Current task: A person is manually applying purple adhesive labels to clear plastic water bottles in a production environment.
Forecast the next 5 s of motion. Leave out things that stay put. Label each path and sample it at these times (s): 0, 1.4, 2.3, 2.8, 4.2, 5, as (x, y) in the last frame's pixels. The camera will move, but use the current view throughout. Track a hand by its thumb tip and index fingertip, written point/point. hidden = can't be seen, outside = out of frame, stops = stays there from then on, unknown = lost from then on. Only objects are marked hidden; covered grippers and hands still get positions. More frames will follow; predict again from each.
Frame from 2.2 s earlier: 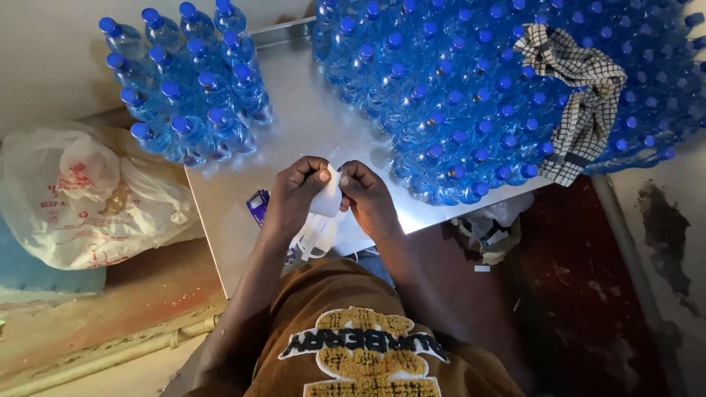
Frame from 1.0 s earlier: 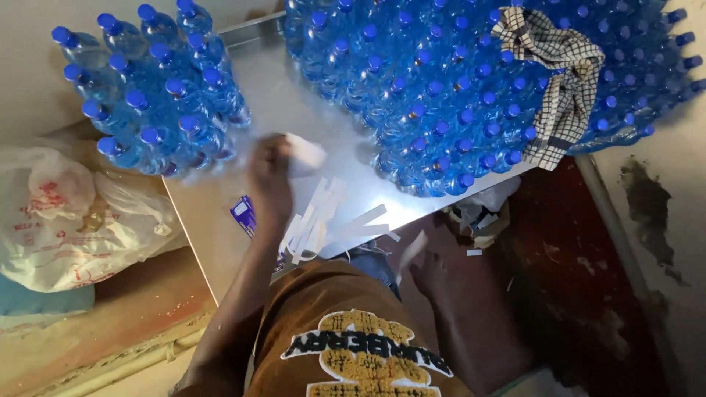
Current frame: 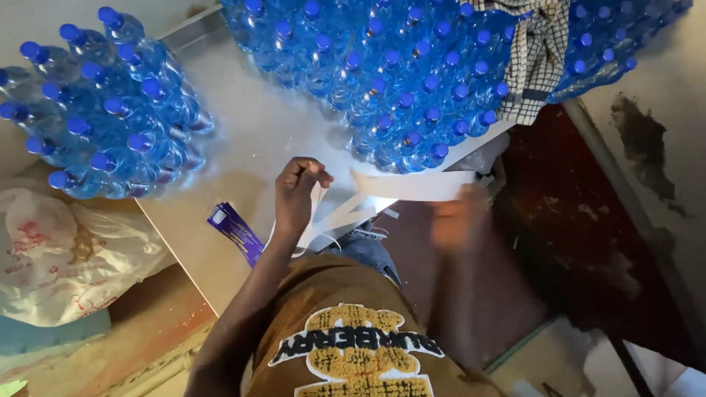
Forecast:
clear water bottle with blue cap: hidden (314, 182) (314, 182) (314, 182) (302, 179) (305, 160)
purple adhesive label: (417, 185) (312, 197) (310, 203) (312, 200) (302, 200) (278, 183)
left hand: (316, 167)/(324, 173) (288, 192)/(292, 193) (305, 194)/(303, 198) (305, 189)/(304, 196) (293, 199)/(292, 192) (296, 177)/(287, 173)
right hand: (462, 192)/(457, 191) (330, 190)/(335, 179) (339, 191)/(341, 203) (336, 192)/(340, 201) (321, 181)/(310, 191) (300, 150)/(291, 156)

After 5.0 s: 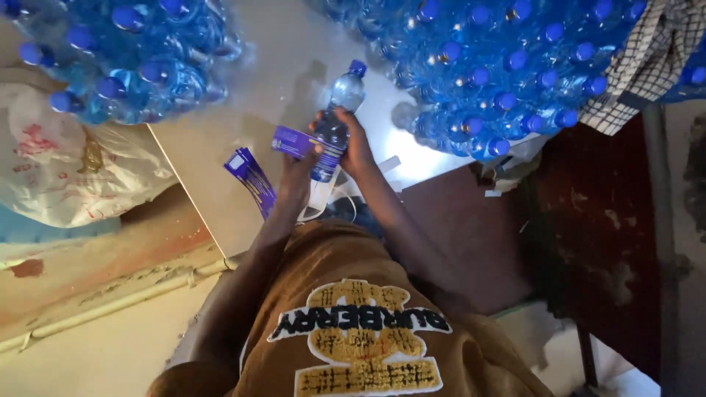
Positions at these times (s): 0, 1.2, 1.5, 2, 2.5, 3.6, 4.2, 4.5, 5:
clear water bottle with blue cap: (338, 121) (326, 118) (270, 88) (220, 75) (219, 67) stops
purple adhesive label: (304, 146) (316, 168) (249, 103) hidden hidden hidden hidden hidden hidden
purple adhesive label: hidden hidden hidden (262, 194) (242, 179) (320, 203) (315, 142) (303, 125) (366, 184)
left hand: (326, 146)/(317, 138) (297, 148)/(288, 147) (212, 162)/(211, 160) (244, 176)/(241, 179) (254, 190)/(244, 187) (334, 172)/(336, 170) (279, 135)/(280, 137) (304, 131)/(302, 128) (378, 185)/(395, 180)
right hand: (335, 110)/(323, 113) (332, 112)/(310, 96) (256, 101)/(264, 77) (219, 103)/(225, 66) (246, 193)/(248, 182) (349, 158)/(349, 163) (406, 174)/(418, 160) (423, 215)/(441, 200) (401, 187)/(395, 176)

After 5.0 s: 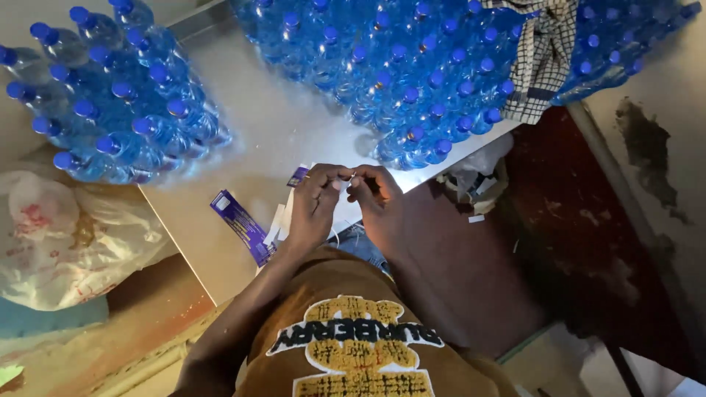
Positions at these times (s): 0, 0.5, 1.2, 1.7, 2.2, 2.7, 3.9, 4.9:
purple adhesive label: (327, 182) (342, 192) (346, 185) (351, 199) (374, 202) (670, 284) (325, 184) (324, 194)
left hand: (337, 180)/(350, 173) (332, 173)/(331, 173) (355, 188)/(336, 176) (367, 197)/(361, 181) (350, 178)/(361, 185) (354, 251)/(362, 249) (320, 181)/(307, 178) (317, 181)/(315, 187)
right hand: (358, 180)/(351, 172) (380, 184)/(377, 183) (358, 194)/(365, 172) (374, 192)/(365, 189) (391, 201)/(387, 198) outside (349, 186)/(357, 175) (360, 191)/(357, 197)

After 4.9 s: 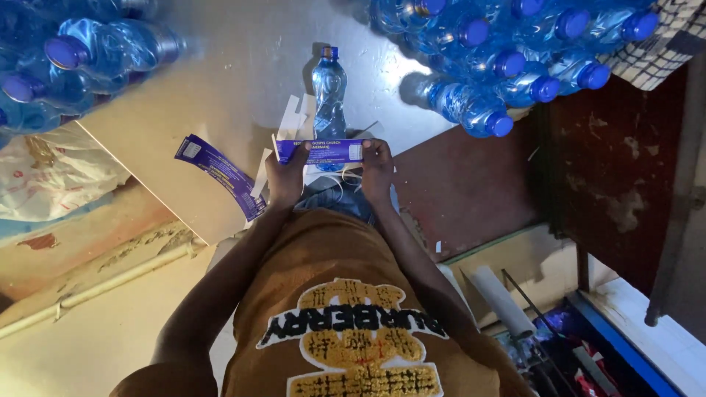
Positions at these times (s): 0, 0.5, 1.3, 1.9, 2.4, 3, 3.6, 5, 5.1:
clear water bottle with blue cap: (329, 108) (329, 108) (322, 109) (315, 107) (309, 108) (302, 87) (349, 150) (169, 97) (170, 98)
purple adhesive label: (322, 151) (320, 150) (313, 148) (307, 144) (302, 142) (264, 132) (317, 207) hidden hidden
left hand: (313, 143)/(310, 149) (311, 139)/(311, 142) (321, 149)/(309, 141) (301, 152)/(293, 138) (295, 143)/(295, 128) (298, 140)/(273, 122) (340, 218)/(291, 189) (207, 163)/(179, 160) (208, 156)/(186, 158)
right hand: (369, 142)/(365, 149) (368, 140)/(365, 147) (336, 151)/(349, 132) (341, 129)/(334, 132) (325, 137)/(323, 132) (301, 85)/(300, 76) (426, 123)/(329, 96) (168, 119)/(171, 74) (171, 120)/(171, 69)

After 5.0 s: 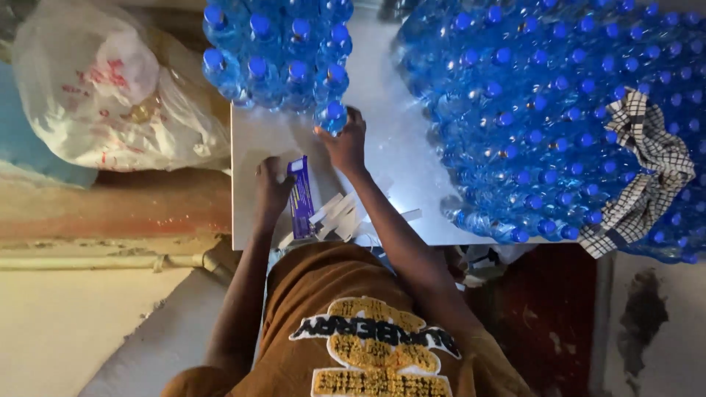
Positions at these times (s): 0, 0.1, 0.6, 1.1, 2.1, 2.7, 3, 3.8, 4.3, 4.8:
clear water bottle with blue cap: hidden hidden hidden hidden (521, 240) (521, 240) (521, 240) (440, 215) (425, 194) (425, 194)
purple adhesive label: (300, 196) (301, 197) (304, 186) (389, 219) (453, 171) (459, 255) (511, 325) (494, 260) (406, 212) (391, 219)
left hand: (293, 176)/(277, 163) (295, 173)/(280, 165) (310, 186)/(305, 182) (401, 198)/(399, 198) (451, 183)/(455, 180) (479, 242)/(479, 239) (440, 217)/(439, 224) (438, 221)/(431, 208) (412, 229)/(404, 197) (391, 210)/(387, 207)
right hand: (314, 130)/(337, 109) (315, 131)/(338, 107) (317, 186)/(322, 177) (421, 202)/(415, 202) (434, 293)/(445, 284) (487, 261)/(479, 254) (569, 364)/(574, 356) (484, 278)/(480, 272) (418, 222)/(430, 216) (411, 229)/(409, 225)

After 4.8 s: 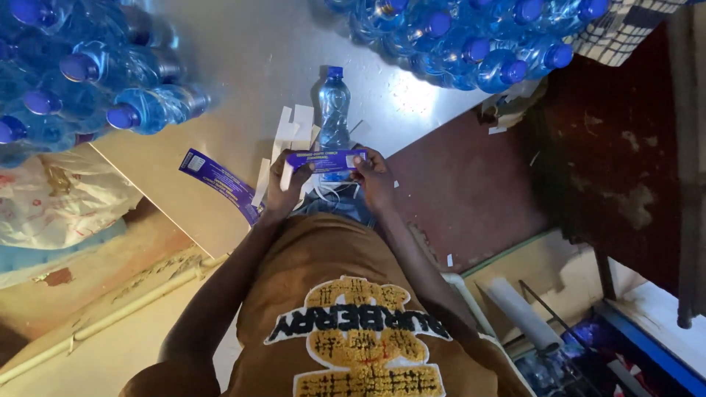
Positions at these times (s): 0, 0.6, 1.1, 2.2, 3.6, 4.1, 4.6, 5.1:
clear water bottle with blue cap: (333, 121) (333, 121) (333, 121) (333, 121) (298, 122) (310, 105) (344, 135) (340, 172)
purple adhesive label: (325, 161) (335, 161) (330, 159) (327, 156) (289, 151) (284, 144) (318, 182) (321, 216)
left hand: (309, 161)/(304, 160) (327, 153)/(321, 158) (320, 152)/(315, 152) (315, 145)/(310, 148) (284, 133)/(277, 141) (306, 147)/(275, 123) (339, 193)/(293, 157) (305, 201)/(294, 197)
right hand: (356, 156)/(358, 148) (368, 155)/(374, 157) (370, 147)/(371, 161) (363, 144)/(366, 156) (312, 149)/(315, 127) (325, 93)/(306, 80) (409, 105)/(328, 84) (398, 124)/(318, 124)

